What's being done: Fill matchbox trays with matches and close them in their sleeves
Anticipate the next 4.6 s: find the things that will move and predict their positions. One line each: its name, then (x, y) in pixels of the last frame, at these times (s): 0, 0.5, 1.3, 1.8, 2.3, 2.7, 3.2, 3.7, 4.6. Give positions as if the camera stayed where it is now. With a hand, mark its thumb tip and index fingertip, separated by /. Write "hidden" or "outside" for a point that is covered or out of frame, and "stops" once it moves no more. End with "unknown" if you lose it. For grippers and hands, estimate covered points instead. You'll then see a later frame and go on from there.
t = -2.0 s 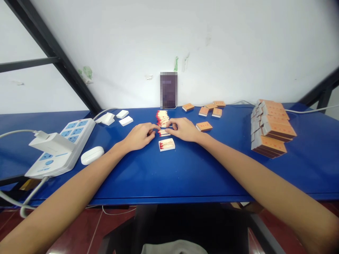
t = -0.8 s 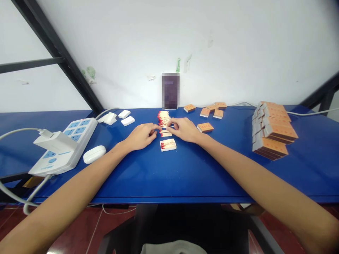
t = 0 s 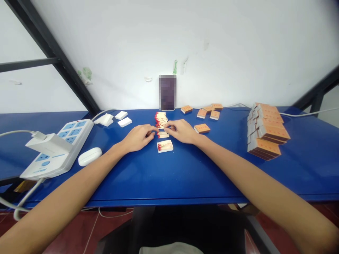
bunch of red-tipped matches: (163, 135) (163, 134) (162, 135) (162, 133) (162, 132) (164, 140) (164, 145) stops
left hand: (155, 134)/(159, 133) (161, 136)/(159, 135) (162, 136)/(158, 137) (161, 136)/(156, 137) (161, 135)/(157, 136) (164, 143)/(160, 144) (159, 136)/(157, 139) (160, 137)/(160, 136) (159, 132)/(152, 139)
right hand: (166, 130)/(165, 131) (164, 136)/(168, 139) (163, 135)/(166, 138) (162, 136)/(166, 136) (163, 134)/(167, 135) (166, 140)/(172, 144) (167, 143)/(166, 140) (166, 141)/(168, 139) (172, 150)/(174, 142)

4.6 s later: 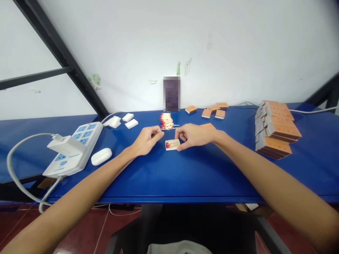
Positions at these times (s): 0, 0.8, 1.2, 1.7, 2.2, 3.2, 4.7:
left hand: (165, 132)/(157, 138) (170, 149)/(167, 142) (170, 148)/(167, 143) (170, 149)/(171, 140) (164, 135)/(168, 136) (158, 132)/(161, 130) (159, 133)/(163, 128)
right hand: (177, 149)/(179, 141) (174, 143)/(173, 145) (171, 145)/(174, 146) (177, 128)/(176, 126) (179, 127)/(178, 129) (171, 129)/(173, 133) (172, 130)/(169, 131)

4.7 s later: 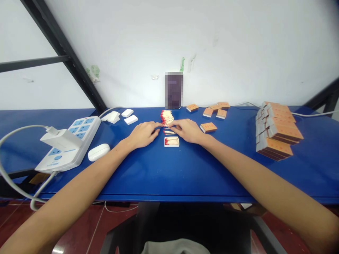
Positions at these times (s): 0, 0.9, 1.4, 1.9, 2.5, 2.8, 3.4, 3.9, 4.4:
bunch of red-tipped matches: (169, 132) (169, 131) (168, 132) (168, 132) (169, 132) (168, 131) (168, 129) (169, 128) (171, 140)
left hand: (159, 131)/(164, 126) (162, 132)/(165, 131) (167, 132)/(165, 132) (167, 132)/(168, 133) (168, 133)/(166, 134) (168, 134)/(165, 134) (167, 130)/(164, 132) (167, 131)/(163, 133) (169, 139)/(165, 142)
right hand: (173, 128)/(169, 129) (170, 130)/(168, 131) (170, 133)/(168, 133) (172, 132)/(169, 134) (172, 132)/(171, 133) (172, 131)/(172, 134) (172, 131)/(174, 133) (173, 128)/(175, 129) (179, 141)/(180, 143)

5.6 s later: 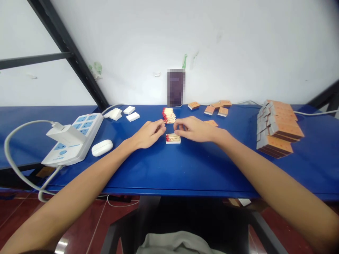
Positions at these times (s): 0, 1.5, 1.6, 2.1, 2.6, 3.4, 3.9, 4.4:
white matchbox tray: (173, 139) (175, 137) (176, 137) (173, 133) (172, 131) (166, 136) (194, 119) hidden
orange matchbox sleeve: (211, 123) (211, 123) (211, 123) (201, 126) (185, 131) (173, 136) (205, 120) (285, 140)
bunch of red-tipped matches: (173, 138) (174, 137) (175, 137) (173, 132) (172, 130) hidden hidden hidden
left hand: (166, 128)/(162, 133) (174, 142)/(174, 138) (173, 142)/(174, 136) (172, 137)/(171, 130) (172, 136)/(170, 130) (173, 145)/(167, 132) (161, 120)/(158, 121) (146, 117)/(141, 112)
right hand: (177, 132)/(179, 135) (176, 137)/(181, 135) (177, 135)/(180, 134) (201, 132)/(197, 127) (182, 139)/(177, 127) (171, 144)/(169, 137) (204, 127)/(197, 121) (285, 150)/(275, 140)

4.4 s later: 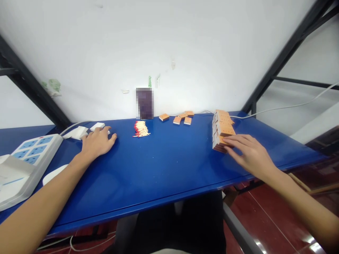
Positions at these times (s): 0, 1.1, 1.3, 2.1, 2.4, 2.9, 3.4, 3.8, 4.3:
white matchbox tray: (106, 132) (133, 145) (134, 145) (140, 150) stops
orange matchbox sleeve: (177, 120) (177, 120) (177, 120) (177, 120) (175, 122) (172, 127) (174, 130) stops
left hand: (117, 134)/(112, 129) (135, 146)/(141, 143) (135, 147)/(142, 144) (141, 151)/(147, 148) (138, 143)/(142, 147) (130, 138)/(131, 137) (132, 139)/(132, 140) (133, 142)/(133, 144) (136, 143)/(135, 144)
right hand: (226, 148)/(220, 141) (231, 126)/(232, 126) (233, 115)/(235, 114) (208, 96)/(205, 95) (164, 117)/(163, 116) (170, 125)/(170, 124) (148, 133)/(148, 131) (150, 135)/(150, 136) (151, 135)/(151, 137)

